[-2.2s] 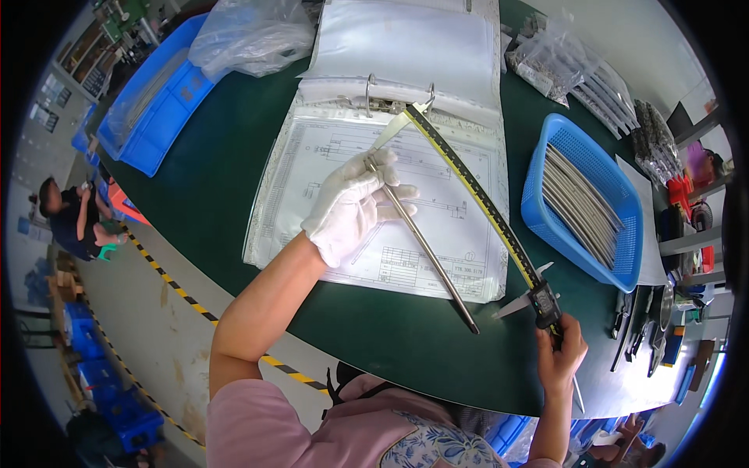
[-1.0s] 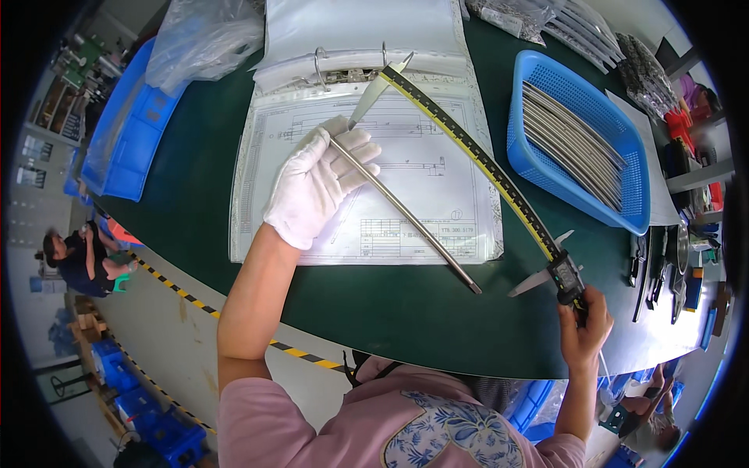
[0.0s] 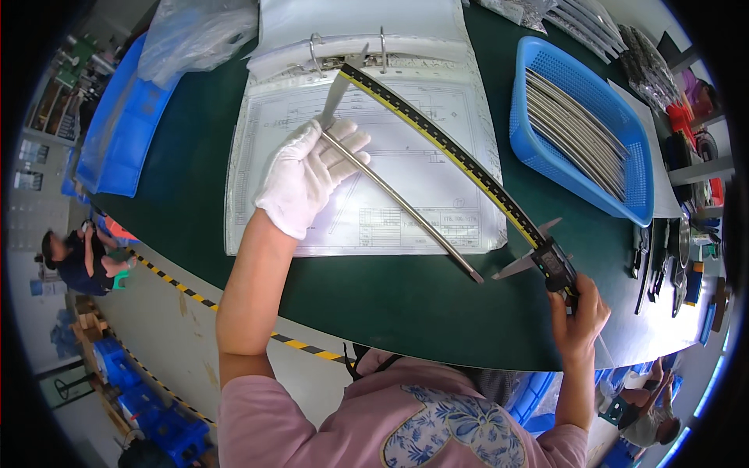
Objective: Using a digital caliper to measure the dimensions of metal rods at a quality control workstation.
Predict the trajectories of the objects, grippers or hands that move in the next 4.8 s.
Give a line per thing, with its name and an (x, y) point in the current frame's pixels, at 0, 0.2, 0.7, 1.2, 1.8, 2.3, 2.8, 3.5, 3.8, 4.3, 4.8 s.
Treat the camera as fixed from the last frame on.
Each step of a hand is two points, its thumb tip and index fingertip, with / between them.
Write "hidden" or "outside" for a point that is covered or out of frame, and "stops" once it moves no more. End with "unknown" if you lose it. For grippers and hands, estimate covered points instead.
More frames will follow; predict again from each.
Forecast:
steel rod: (401, 204) (394, 205) (393, 205) (390, 204) (382, 206) (376, 210) (374, 210) (369, 210) (367, 211) stops
long digital caliper: (475, 172) (463, 174) (471, 162) (465, 169) (455, 173) (454, 179) (453, 179) (449, 182) (454, 185) (457, 187) (460, 186)
left hand: (312, 123)/(333, 122) (299, 126)/(318, 122) (300, 122)/(319, 117) (298, 121)/(320, 118) (285, 124)/(304, 122) (280, 123)/(298, 123) stops
right hand: (552, 288)/(574, 277) (545, 287)/(569, 274) (549, 286)/(573, 274) (546, 282)/(567, 272) (539, 285)/(563, 268) (538, 289)/(560, 266) (534, 288)/(558, 268) (527, 287)/(552, 274) (525, 287)/(551, 274) (522, 292)/(552, 269) (528, 286)/(553, 267)

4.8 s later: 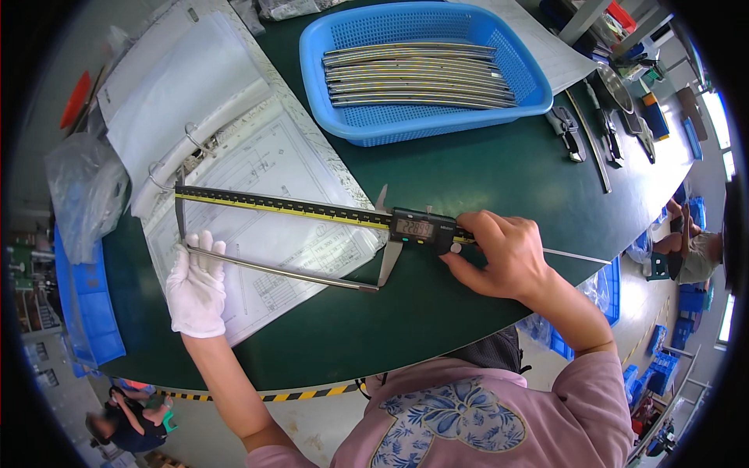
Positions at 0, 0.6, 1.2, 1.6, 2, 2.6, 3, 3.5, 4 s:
steel rod: (280, 271) (296, 267) (329, 291) (319, 293) (330, 293) (334, 294) (335, 295) (314, 292) (268, 328)
long digital caliper: (324, 212) (375, 273) (382, 285) (388, 284) (394, 275) (410, 201) (419, 190) (431, 172) (425, 150)
left hand: (174, 249)/(186, 241) (193, 251)/(204, 245) (232, 257)/(246, 249) (245, 263)/(259, 254) (244, 259)/(259, 250) (250, 263)/(252, 246) (242, 263)/(246, 246) (221, 255)/(222, 236) (140, 346)/(134, 309)
right hand: (451, 255)/(465, 223) (529, 264)/(541, 226) (455, 281)/(456, 238) (368, 306)/(352, 271) (352, 304)/(369, 275) (349, 218)/(363, 191) (353, 217)/(353, 188) (333, 217)/(347, 185) (330, 209)/(340, 184)

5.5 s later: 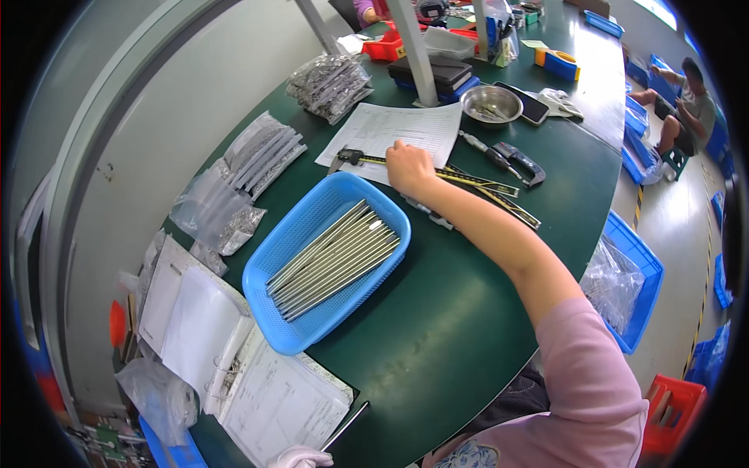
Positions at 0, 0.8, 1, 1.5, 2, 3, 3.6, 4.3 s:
steel rod: (328, 443) (321, 436) (322, 444) (281, 444) (318, 423) (329, 428) stops
long digital caliper: (431, 173) (432, 204) stops
short digital caliper: (486, 193) (492, 181) (512, 159) (538, 162) (393, 326) (390, 333) (392, 360) (394, 363)
left hand: (310, 465)/(324, 460) (307, 449)/(320, 444) (308, 453)/(321, 447) (293, 428)/(311, 435) (325, 400)/(349, 405) (341, 400)/(360, 409) stops
right hand: (393, 169)/(392, 162) (458, 174)/(466, 168) (479, 157)/(485, 152) (526, 169)/(532, 158) (401, 346)/(430, 299) (397, 359)/(418, 319) (420, 370)/(403, 344) (422, 365)/(429, 328)

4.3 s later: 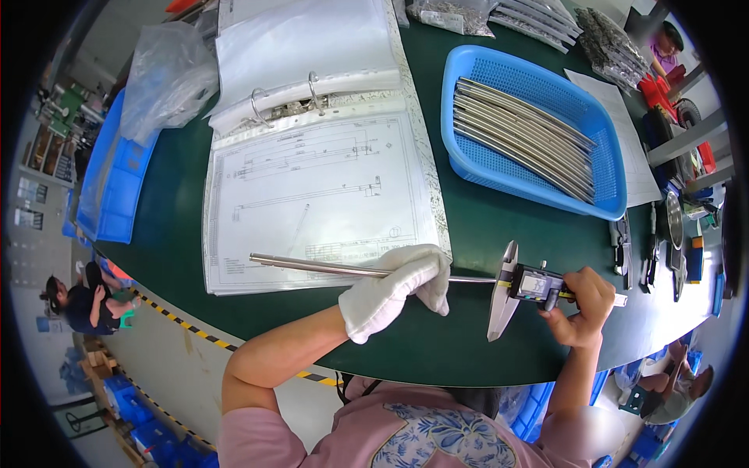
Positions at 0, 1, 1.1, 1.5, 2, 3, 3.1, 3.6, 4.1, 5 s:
steel rod: (377, 273) (390, 266) (393, 267) (374, 283) (356, 257) (365, 268) (364, 268) (364, 271) (362, 268) (373, 302)
short digital caliper: (562, 291) (538, 327) (538, 327) (522, 333) (547, 308) (533, 311) (533, 311) (530, 315) (532, 310) (520, 334)
left hand: (436, 257)/(438, 290) (427, 243)/(424, 287) (431, 246)/(424, 288) (465, 281)/(481, 305) (417, 239)/(439, 260) (424, 263)/(436, 269) (424, 263)/(436, 269) (422, 267)/(436, 272) (427, 265)/(438, 271) (476, 313)/(486, 315)
right hand: (538, 307)/(564, 285) (515, 305)/(527, 294) (516, 305)/(528, 294) (500, 310)/(512, 301) (524, 328)/(543, 289) (513, 334)/(526, 295) (513, 334)/(527, 293) (519, 331)/(526, 297) (517, 329)/(526, 295) (497, 324)/(506, 308)

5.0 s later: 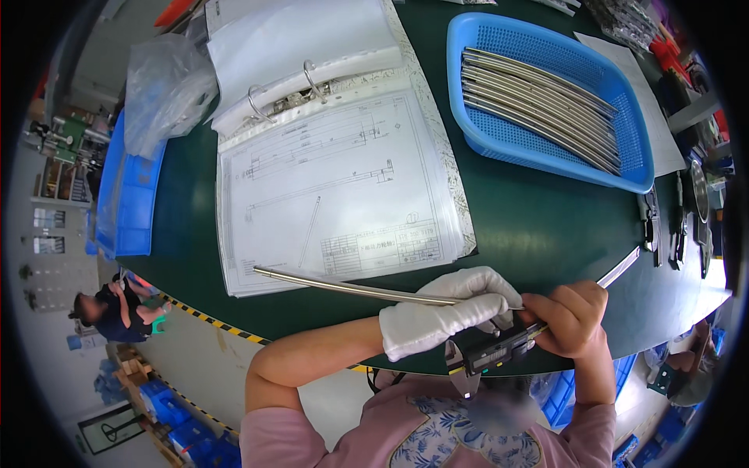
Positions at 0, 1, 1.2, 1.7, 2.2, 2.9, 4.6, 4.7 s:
steel rod: (393, 295) (466, 248) (485, 244) (512, 241) (518, 243) (515, 243) (520, 258) (522, 258)
short digital caliper: (548, 322) (596, 280) (599, 276) (615, 260) (632, 271) (536, 294) (526, 296) (528, 298)
left hand: (501, 302)/(512, 303) (376, 191)/(468, 241) (344, 185)/(455, 231) (399, 194)/(478, 228) (429, 201)/(498, 230) (401, 194)/(497, 235) (414, 206)/(491, 247) (414, 206)/(491, 246)
right hand: (524, 311)/(533, 294) (589, 257)/(595, 249) (595, 254)/(599, 244) (612, 260)/(609, 234) (617, 266)/(627, 246) (510, 316)/(536, 279) (508, 316)/(526, 285) (509, 316)/(527, 285)

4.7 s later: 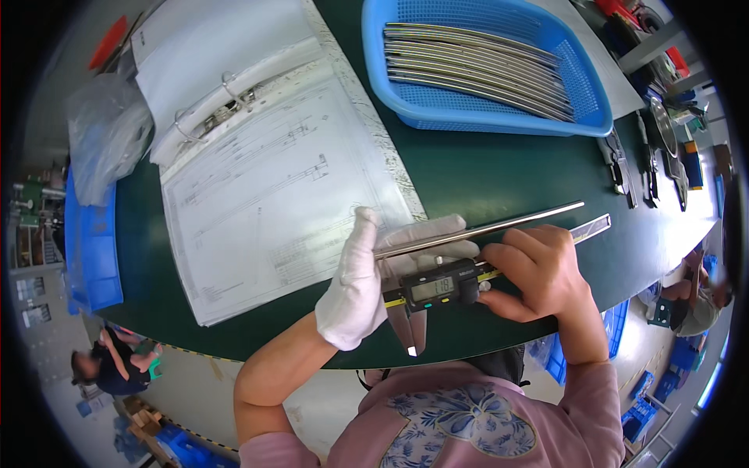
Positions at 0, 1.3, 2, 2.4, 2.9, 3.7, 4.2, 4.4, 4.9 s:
steel rod: (482, 229) (482, 234) (484, 233) (499, 224) (492, 229) (474, 228) stops
short digital caliper: (499, 269) (499, 272) (504, 264) (509, 259) (511, 257) (497, 273) stops
left hand: (352, 198)/(449, 223) (357, 202)/(455, 228) (362, 198)/(461, 224) (424, 262)/(424, 203) (417, 268)/(405, 192) (361, 193)/(461, 224) (343, 199)/(456, 239) (345, 199)/(458, 239) (347, 200)/(459, 246)
right hand: (483, 292)/(495, 256) (482, 294)/(499, 260) (487, 291)/(499, 256) (492, 286)/(506, 251) (495, 285)/(512, 251) (477, 300)/(500, 261) (474, 306)/(497, 264) stops

